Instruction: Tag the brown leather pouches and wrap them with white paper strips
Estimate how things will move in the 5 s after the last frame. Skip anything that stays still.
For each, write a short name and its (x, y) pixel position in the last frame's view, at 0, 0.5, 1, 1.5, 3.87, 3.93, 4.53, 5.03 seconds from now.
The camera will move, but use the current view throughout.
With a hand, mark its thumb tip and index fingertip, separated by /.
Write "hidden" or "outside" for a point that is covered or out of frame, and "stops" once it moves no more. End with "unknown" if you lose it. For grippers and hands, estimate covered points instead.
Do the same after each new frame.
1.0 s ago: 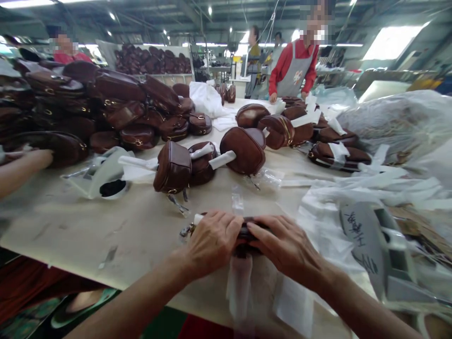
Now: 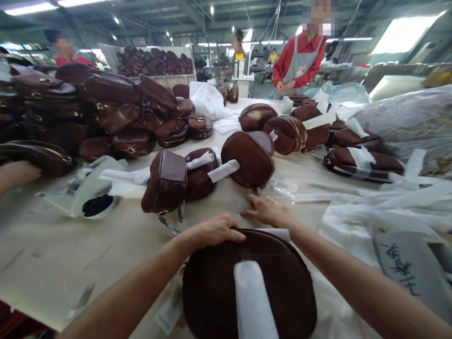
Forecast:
brown leather pouch: (247, 285) (249, 277) (246, 286) (240, 294) (242, 258) (244, 258) (240, 255) (241, 262)
white paper sleeve: (254, 301) (250, 284) (248, 266) (242, 291) (243, 276) (245, 275) (244, 269) (245, 281)
white paper strip: hidden hidden hidden hidden outside outside (274, 316) (283, 323)
left hand: (247, 243)/(239, 247) (243, 238)/(236, 239) (235, 232)/(238, 227) (240, 246)/(242, 248) (236, 255)/(249, 242) (240, 253)/(251, 242) (240, 246)/(248, 242) (238, 258)/(247, 248)
right hand: (243, 215)/(243, 202) (238, 204)/(243, 206) (243, 237)/(246, 239) (253, 264)/(248, 250) outside outside (234, 303)/(237, 301) (251, 334)/(248, 333)

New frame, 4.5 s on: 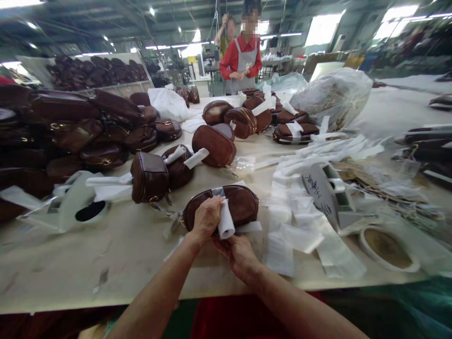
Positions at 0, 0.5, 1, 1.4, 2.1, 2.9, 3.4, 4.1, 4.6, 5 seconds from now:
white paper sleeve: (225, 217) (226, 220) (220, 211) (219, 202) (218, 204) (219, 205) (220, 208) (222, 213) stops
left hand: (219, 203)/(225, 200) (218, 208)/(223, 201) (217, 204)/(220, 205) (217, 212)/(224, 211) (220, 222)/(223, 224) (221, 227)/(224, 222) (227, 236)/(228, 229) stops
right hand: (219, 230)/(222, 231) (233, 243)/(232, 245) (226, 234)/(218, 229) (229, 232)/(219, 228) (236, 234)/(221, 221) (234, 232)/(223, 231) (238, 239)/(225, 233) (235, 251)/(229, 255) (233, 243)/(231, 252) (241, 249)/(229, 247)

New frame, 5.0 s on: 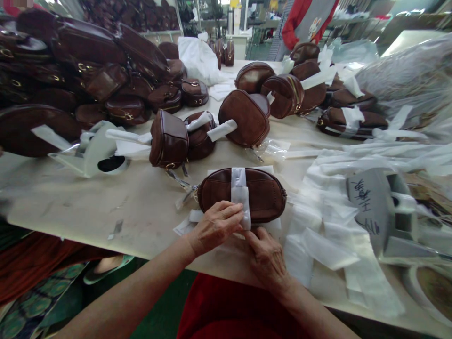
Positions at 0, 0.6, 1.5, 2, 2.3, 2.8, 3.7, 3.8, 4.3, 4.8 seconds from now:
white paper sleeve: (240, 198) (239, 195) (240, 195) (241, 189) (240, 188) (239, 189) (240, 186) (239, 187) (239, 187) (239, 191)
left hand: (243, 225)/(245, 216) (243, 222)/(245, 213) (240, 221)/(246, 214) (240, 217)/(246, 213) (238, 217)/(244, 212) (233, 220)/(243, 215) (233, 215)/(238, 210) (232, 222)/(241, 215) (234, 221)/(241, 214) (234, 217)/(243, 214)
right hand: (254, 241)/(240, 234) (243, 233)/(241, 229) (248, 236)/(242, 245) (252, 226)/(239, 222) (251, 222)/(239, 220) (247, 214)/(242, 220) (246, 206)/(244, 216) (246, 206)/(244, 217) (247, 205)/(245, 215) (270, 201)/(265, 203)

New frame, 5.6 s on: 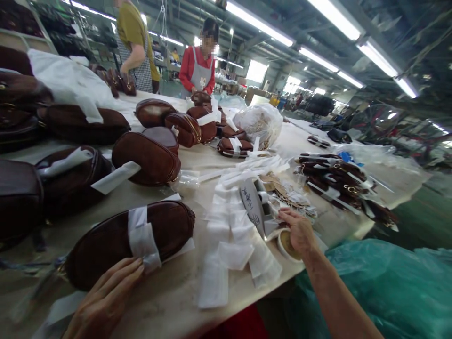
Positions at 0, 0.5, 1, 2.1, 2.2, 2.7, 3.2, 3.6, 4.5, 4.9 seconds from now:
brown leather pouch: (133, 243) (137, 239) (136, 239) (133, 242) (128, 245) (136, 242) (142, 240) (143, 240) (144, 259) (149, 259)
white paper sleeve: (143, 240) (142, 239) (138, 241) (136, 239) (132, 241) (140, 241) (144, 241) (142, 242) (146, 262) (143, 264)
left hand: (128, 285)/(144, 270) (132, 280)/(149, 268) (131, 280)/(144, 270) (137, 277)/(145, 273) (136, 277)/(144, 274) (130, 278)/(142, 276) (130, 276)/(137, 282) (81, 272)/(77, 266) (86, 308)/(77, 292) (123, 307)/(125, 278)
right hand: (282, 213)/(280, 219) (286, 249)/(288, 253) (134, 273)/(139, 280) (138, 253)/(145, 277) (136, 259)/(143, 281) (151, 265)/(156, 284) (169, 270)/(164, 280) (185, 218)/(193, 212) (239, 226)/(238, 218) (210, 271)/(197, 259)

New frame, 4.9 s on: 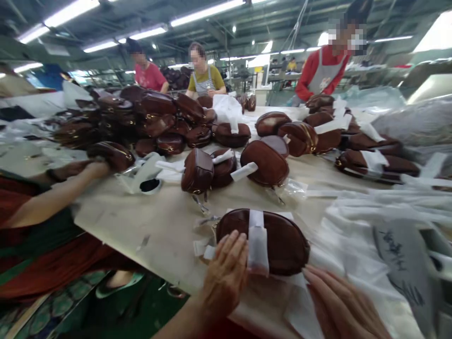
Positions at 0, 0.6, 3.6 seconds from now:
white paper sleeve: (258, 243) (257, 233) hidden
left hand: (246, 264)/(250, 244) (254, 290)/(267, 272) (263, 137)/(257, 137)
right hand: (323, 300)/(312, 274) (265, 259)/(256, 237) (282, 166)/(289, 159)

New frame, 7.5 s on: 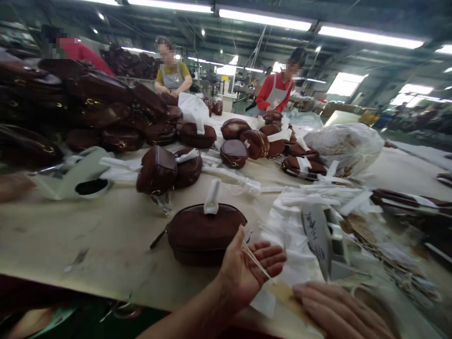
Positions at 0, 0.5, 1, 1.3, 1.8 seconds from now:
brown paper tag with string: (286, 296) (262, 310) (255, 288) (254, 285) (262, 282)
left hand: (242, 227)/(270, 243) (252, 245)/(259, 243) (214, 268)/(209, 277) (215, 258)/(194, 273) (230, 258)/(206, 262)

